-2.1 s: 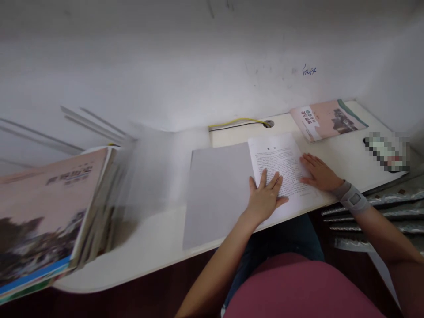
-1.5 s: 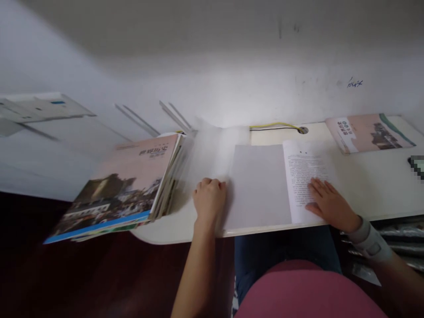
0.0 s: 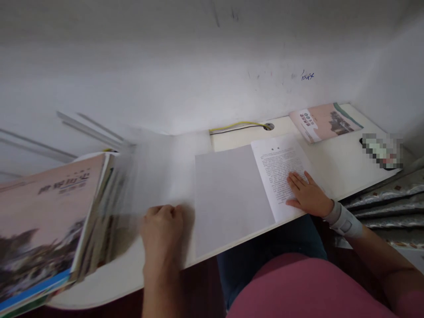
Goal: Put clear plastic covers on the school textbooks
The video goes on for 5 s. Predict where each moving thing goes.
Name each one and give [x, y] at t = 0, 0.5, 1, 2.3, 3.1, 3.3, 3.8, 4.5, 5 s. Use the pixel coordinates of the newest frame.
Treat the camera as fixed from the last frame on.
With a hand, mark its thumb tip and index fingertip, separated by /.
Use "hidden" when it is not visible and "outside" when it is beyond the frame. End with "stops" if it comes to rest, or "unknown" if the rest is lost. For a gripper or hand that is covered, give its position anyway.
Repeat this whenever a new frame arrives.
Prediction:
white and green calligraphy textbook: [261, 185] [263, 184] [263, 185] [292, 169] [290, 171] [290, 171] [290, 174] [293, 168] [288, 168]
clear plastic book cover: [245, 192] [247, 191] [248, 190] [252, 190] [261, 185] stops
left hand: [177, 207]/[177, 214] [177, 207]/[178, 214] [179, 204]/[178, 212] [177, 199]/[171, 210] [279, 207]/[266, 187] [278, 207]/[265, 187] [286, 201]/[275, 184] [294, 182]/[288, 195] [265, 192]/[259, 177]
right hand: [286, 201]/[287, 179] [287, 199]/[287, 178] [281, 198]/[280, 180] [310, 169]/[306, 163] [313, 164]/[308, 160] [316, 162]/[308, 164] [312, 173]/[296, 160] [295, 186]/[293, 161] [280, 199]/[271, 177]

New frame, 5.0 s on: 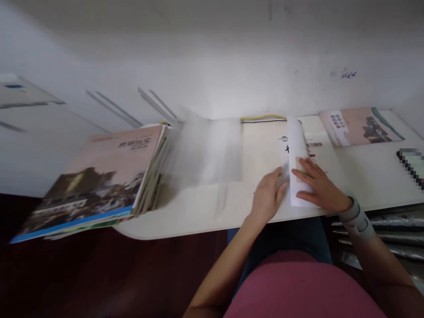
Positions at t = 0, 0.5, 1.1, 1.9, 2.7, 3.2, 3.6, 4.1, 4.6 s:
white and green calligraphy textbook: [310, 166] [301, 167] [296, 170] [297, 170] [295, 175] stops
left hand: [284, 183]/[280, 169] [241, 192]/[230, 177] [253, 199]/[239, 178] [254, 199]/[244, 179] [255, 202]/[258, 191] [254, 202]/[258, 192] [254, 202]/[258, 193] [253, 201]/[258, 192] [280, 194]/[272, 180]
right hand: [297, 195]/[291, 172] [265, 199]/[260, 182] [260, 206]/[257, 190] [257, 207]/[258, 188] [263, 212]/[260, 205] [269, 157]/[254, 154] [268, 161]/[250, 163] [287, 151]/[285, 138] [281, 162]/[278, 146]

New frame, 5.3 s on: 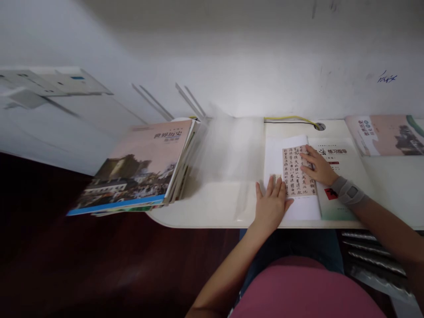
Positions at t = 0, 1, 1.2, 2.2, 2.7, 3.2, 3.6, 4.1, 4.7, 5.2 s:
right hand: [301, 167]/[298, 154] [288, 154]/[276, 151] [286, 151]/[271, 148] [276, 156]/[269, 147] [271, 150]/[267, 141] [268, 152]/[262, 145] [308, 161]/[307, 147] [306, 169]/[304, 153] [305, 170]/[303, 153] [305, 173]/[302, 155]

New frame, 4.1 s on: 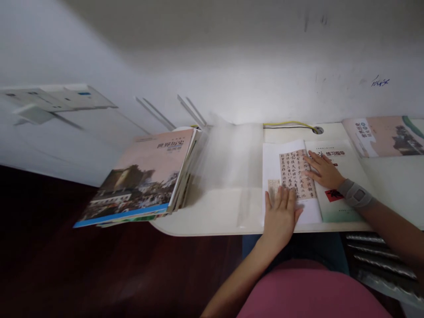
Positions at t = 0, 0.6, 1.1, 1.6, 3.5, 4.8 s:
white and green calligraphy textbook: [312, 181] [312, 182] [308, 183] [308, 183] [312, 191] [309, 182]
clear plastic book cover: [305, 183] [305, 183] [305, 183] [305, 183] [306, 194] [309, 182]
left hand: [299, 208]/[292, 191] [298, 208]/[290, 193] [290, 208]/[287, 193] [322, 223]/[304, 194] [280, 211]/[293, 204] [285, 139]/[286, 140]
right hand: [306, 172]/[304, 157] [306, 174]/[303, 156] [305, 176]/[302, 159] [305, 176]/[301, 160] [315, 229]/[305, 213] [354, 168]/[354, 171]

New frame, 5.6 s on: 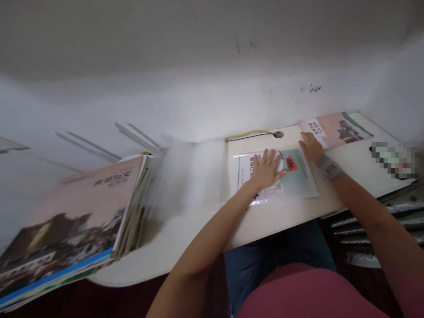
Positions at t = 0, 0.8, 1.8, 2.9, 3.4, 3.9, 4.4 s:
left hand: [285, 170]/[279, 155] [237, 151]/[234, 158] [278, 164]/[269, 156] [247, 167]/[243, 161] [237, 165]/[237, 168] [234, 167]/[233, 159] [242, 160]/[241, 149]
right hand: [299, 143]/[298, 136] [298, 146]/[301, 148] [294, 143]/[290, 142] [286, 160]/[284, 150] [288, 161]/[286, 151] [288, 161]/[286, 151] [288, 157]/[285, 149]

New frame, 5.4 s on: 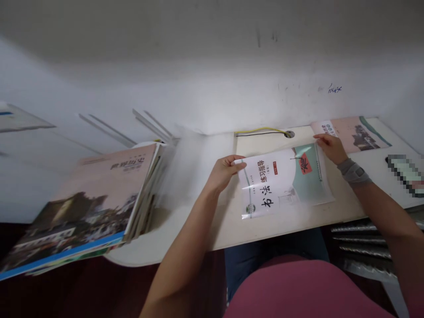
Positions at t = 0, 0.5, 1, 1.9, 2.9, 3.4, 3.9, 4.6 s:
white and green calligraphy textbook: [284, 181] [283, 179] [285, 178] [287, 182] [303, 154] [349, 132] [348, 134] [346, 138]
clear plastic book cover: [284, 181] [283, 179] [285, 178] [287, 182] [303, 154] [349, 132] [348, 134] [346, 138]
left hand: [247, 165]/[245, 160] [246, 162]/[244, 161] [246, 157]/[244, 162] [255, 155]/[249, 160] [265, 160]/[259, 158] [323, 130]/[321, 130] unknown
right hand: [317, 141]/[313, 139] [324, 146]/[325, 144] [314, 142]/[320, 148] [303, 161]/[303, 155] [360, 192]/[361, 180] [322, 204]/[317, 193] [321, 203]/[316, 193] [289, 197]/[285, 187]

